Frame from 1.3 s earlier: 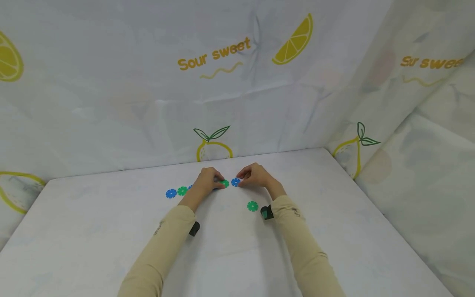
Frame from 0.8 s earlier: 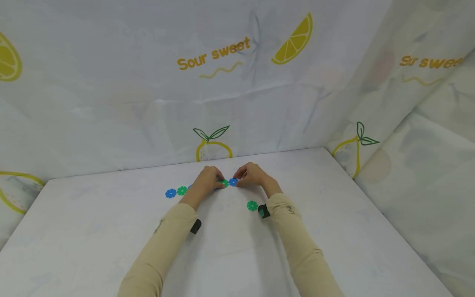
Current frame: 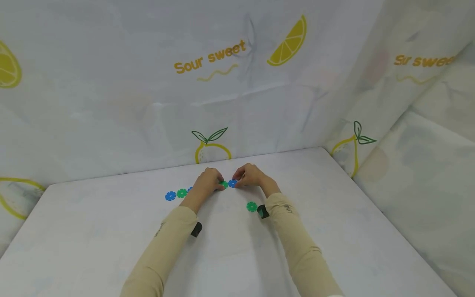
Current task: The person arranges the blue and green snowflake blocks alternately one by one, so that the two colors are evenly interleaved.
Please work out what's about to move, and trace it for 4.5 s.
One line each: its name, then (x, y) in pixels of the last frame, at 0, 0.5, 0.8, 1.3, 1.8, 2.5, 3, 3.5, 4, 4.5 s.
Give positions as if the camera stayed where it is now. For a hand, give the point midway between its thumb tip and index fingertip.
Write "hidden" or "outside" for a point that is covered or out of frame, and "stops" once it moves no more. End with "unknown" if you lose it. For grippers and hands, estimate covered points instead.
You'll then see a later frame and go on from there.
left hand: (229, 186) (228, 186) (229, 185) (233, 183) (238, 183) stops
right hand: (240, 184) (239, 183) (239, 183) (245, 178) (258, 183) (265, 204) (260, 205) stops

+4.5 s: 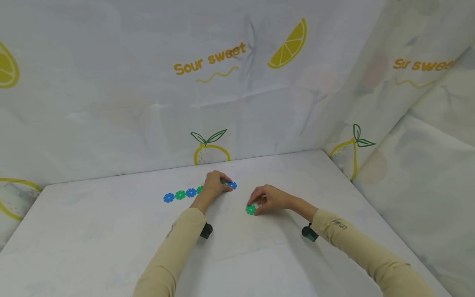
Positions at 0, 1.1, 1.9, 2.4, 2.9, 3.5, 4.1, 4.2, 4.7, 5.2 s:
green snowflake block: (251, 210) (258, 200) (260, 189) (253, 183) (248, 181) (244, 183) stops
right hand: (257, 210) (266, 202) (268, 190) (261, 184) (254, 182) (250, 183) stops

